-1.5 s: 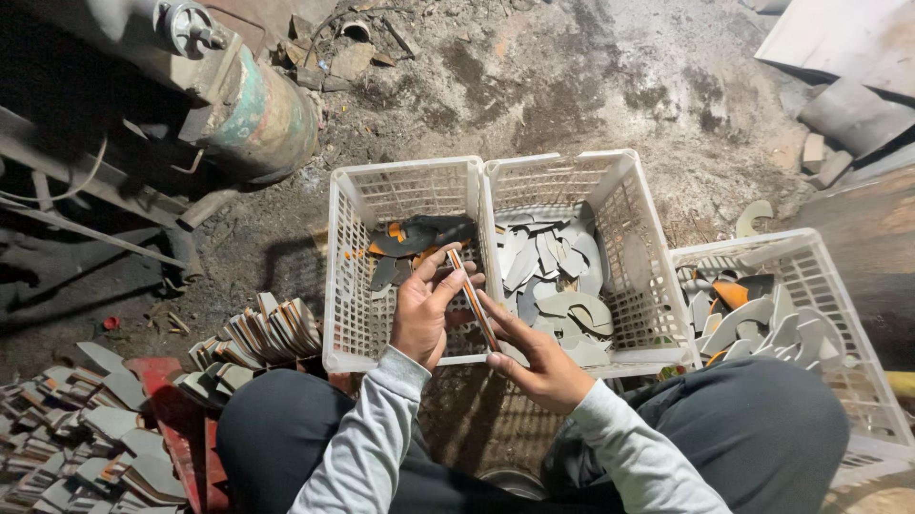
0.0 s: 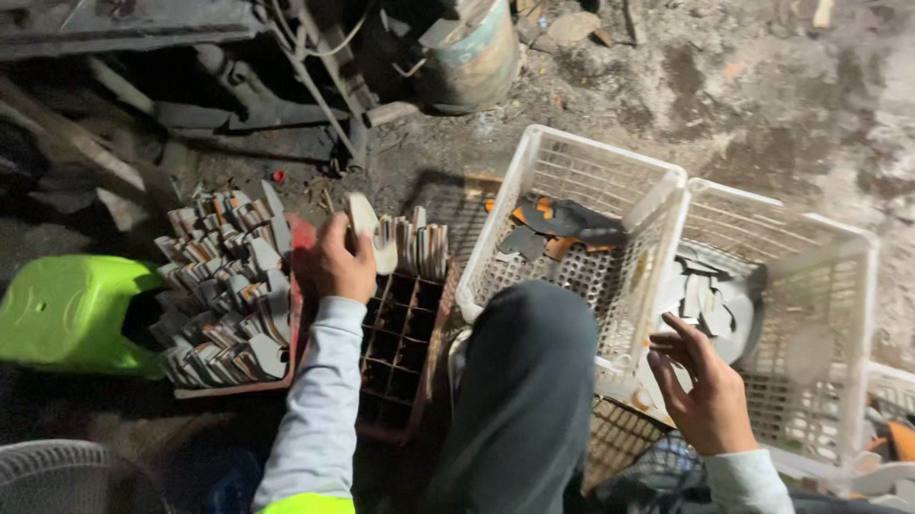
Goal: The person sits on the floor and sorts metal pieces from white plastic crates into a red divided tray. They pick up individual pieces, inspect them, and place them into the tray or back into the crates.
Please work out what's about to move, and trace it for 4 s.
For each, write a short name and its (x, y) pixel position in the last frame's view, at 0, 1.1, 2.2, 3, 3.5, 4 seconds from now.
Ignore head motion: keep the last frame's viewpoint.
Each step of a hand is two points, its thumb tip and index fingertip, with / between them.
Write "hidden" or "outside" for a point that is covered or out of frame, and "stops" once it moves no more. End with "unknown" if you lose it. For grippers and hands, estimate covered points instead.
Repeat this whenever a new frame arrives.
stack of grey and orange curved pieces: (367, 228) (388, 245) (385, 270) stops
stack of grey curved pieces: hidden hidden hidden (691, 320) (729, 334) (733, 292)
left hand: (368, 227)/(355, 215) (403, 247)/(376, 219) (638, 268)/(635, 240) (628, 280)/(627, 247) (688, 350)/(723, 288) (666, 306)/(664, 290)
right hand: (652, 360)/(667, 316) (670, 337)/(663, 321) (645, 290)/(646, 298) (695, 305)/(701, 314) (747, 344)/(745, 315) (824, 331)/(834, 324)

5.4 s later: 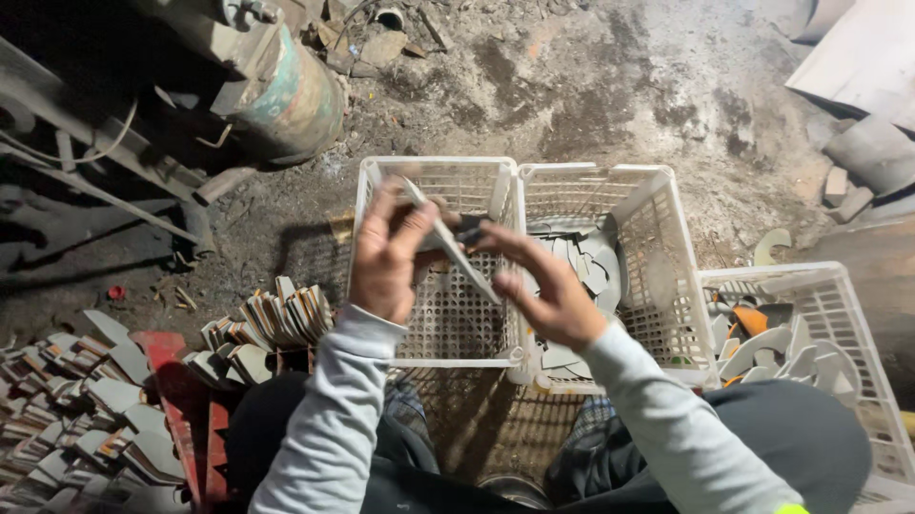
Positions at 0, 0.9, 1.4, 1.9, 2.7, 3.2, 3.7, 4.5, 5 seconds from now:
stack of grey curved pieces: (453, 246) (342, 206) (391, 244) (455, 279) (394, 310) (353, 348) (226, 353) (241, 346) (253, 354)
dark curved piece: hidden (434, 246) (457, 221) (487, 271) (407, 303) (369, 338) hidden hidden hidden
left hand: (426, 210)/(418, 170) (345, 201)/(334, 180) (383, 210)/(370, 205) (446, 239)/(450, 224) (377, 271)/(384, 256) (339, 305)/(353, 278) (226, 343)/(200, 316) (266, 369)/(220, 339) (421, 294)/(405, 260)
right hand: (500, 280)/(489, 230) (441, 266)/(445, 254) (464, 218)/(462, 216) (503, 276)/(491, 257) (424, 358)/(412, 302) (397, 407)/(363, 334) (353, 408)/(324, 347) (401, 384)/(381, 358) (501, 273)/(506, 278)

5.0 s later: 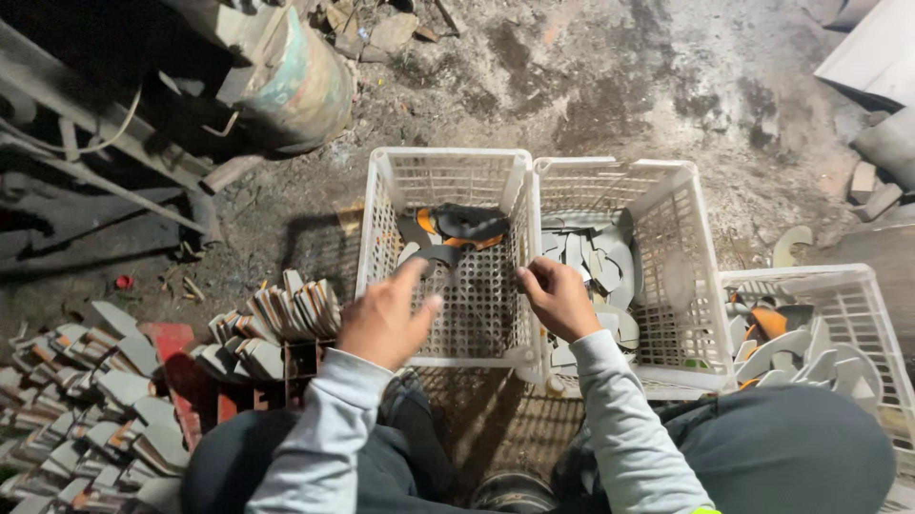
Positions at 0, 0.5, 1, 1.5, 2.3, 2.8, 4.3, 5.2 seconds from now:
stack of grey curved pieces: hidden hidden hidden (585, 239) (606, 284) (608, 267) (621, 326) (557, 287)
left hand: (438, 298)/(420, 261) (450, 226)/(433, 188) (459, 231)/(444, 197) (474, 252)/(458, 215) (602, 333)/(630, 240) (611, 273)/(597, 213) (614, 328)/(629, 296) (538, 264)/(551, 247)
right hand: (517, 273)/(523, 278) (448, 245)/(472, 217) (464, 285)/(464, 270) (578, 221)/(578, 226) (614, 276)/(617, 278) (609, 323)/(636, 278) (634, 323)/(683, 267) (561, 334)/(575, 301)

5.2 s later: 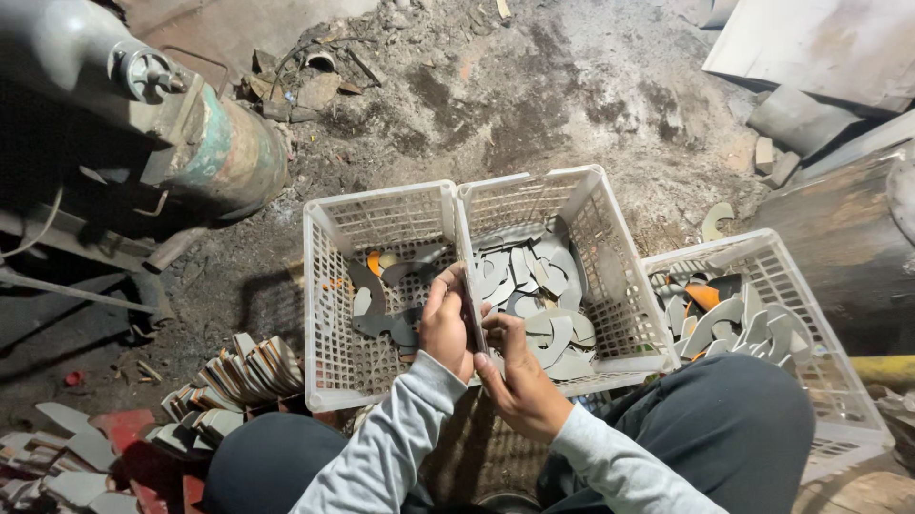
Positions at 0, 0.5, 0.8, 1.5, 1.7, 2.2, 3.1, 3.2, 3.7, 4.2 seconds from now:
stack of grey curved pieces: (472, 311) (465, 302) (480, 298) (529, 256) (529, 260) (476, 303) (431, 337) (431, 340) (428, 343) (394, 357)
black and orange curved piece: (407, 327) (412, 322) (414, 320) (419, 315) (428, 275) (455, 316) (419, 342) (419, 346) (417, 348) hidden
left hand: (454, 292)/(464, 273) (460, 266)/(463, 249) (432, 252)/(450, 249) (455, 321)/(455, 305) (442, 308)/(438, 289) (449, 288)/(444, 279) (404, 296)/(417, 282) (401, 295)/(414, 280) (422, 322)/(423, 285) (400, 349)/(376, 329)
right hand: (479, 357)/(485, 323) (486, 348)/(483, 308) (498, 351)/(495, 308) (545, 287)/(541, 282) (542, 289)/(540, 280) (490, 329)/(491, 317) (454, 378)/(440, 330) (451, 390)/(437, 334) (457, 405)/(438, 335) (437, 418)/(409, 353)

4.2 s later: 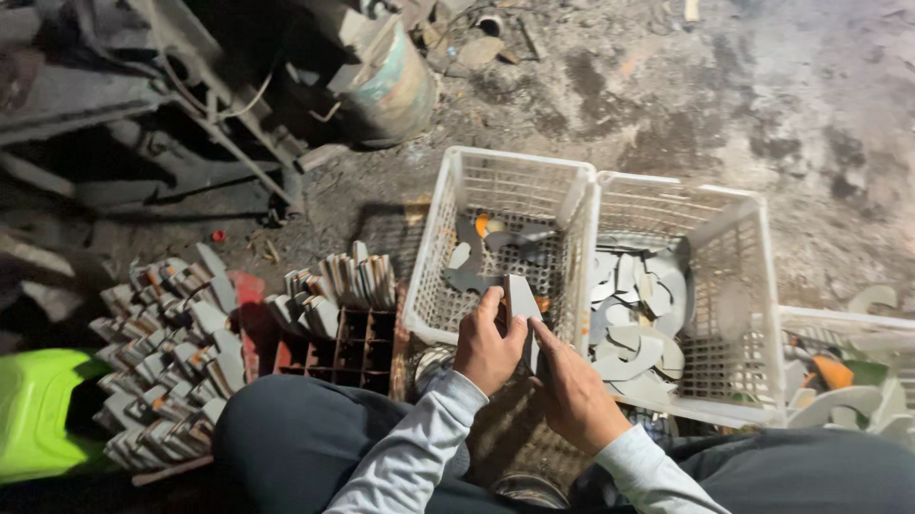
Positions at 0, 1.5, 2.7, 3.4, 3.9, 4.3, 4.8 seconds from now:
stack of grey curved pieces: (525, 314) (331, 316) (360, 307) stops
grey curved piece: hidden hidden (622, 337) (639, 283) (551, 298) (579, 315) (559, 314)
grey curved piece: hidden hidden hidden (685, 324) (643, 433) (584, 319) (564, 315)
left hand: (523, 312)/(506, 286) (342, 336)/(306, 302) (517, 334)/(503, 318) (577, 326)/(569, 295) (536, 243)/(559, 237) (562, 288)/(591, 292) (530, 263)/(549, 262)
right hand: (537, 386)/(536, 317) (534, 379)/(523, 351) (637, 355)/(632, 333) (670, 303)/(669, 293) (616, 338)/(607, 339) (576, 356)/(604, 304) (569, 368)/(585, 310)

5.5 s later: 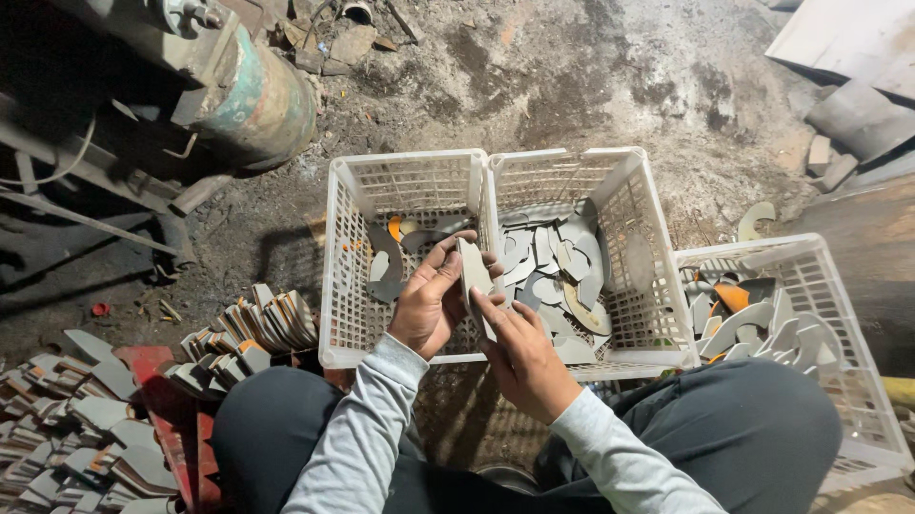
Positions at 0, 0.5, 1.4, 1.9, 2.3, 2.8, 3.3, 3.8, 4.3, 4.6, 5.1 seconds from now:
grey curved piece: (473, 283) (472, 286) (472, 295) (472, 309) (467, 309) (453, 310) (442, 300) (464, 270) (490, 278) (508, 275) (545, 267)
grey curved piece: (479, 283) (476, 286) (872, 326) hidden hidden hidden hidden hidden hidden hidden hidden
grey curved piece: hidden hidden hidden hidden hidden hidden (541, 262) (481, 265) (496, 278) (512, 275) (554, 263)
left hand: (451, 255)/(470, 237) (446, 253)/(470, 234) (447, 242)/(462, 221) (460, 259)/(471, 244) (457, 262)/(467, 248) (446, 271)/(453, 253) (438, 263)/(444, 248) (456, 248)/(461, 233) (483, 248)/(495, 234) (466, 231)/(480, 226) (404, 290)/(406, 281)
right hand: (485, 344)/(475, 290) (491, 361)/(482, 319) (798, 384)/(875, 346) (719, 478)/(731, 465) (798, 425)/(814, 426) (544, 244)/(560, 245) (535, 266)/(553, 267) (500, 294)/(497, 274) (502, 329)/(499, 288) (522, 317)/(520, 276) (565, 281)/(554, 266)

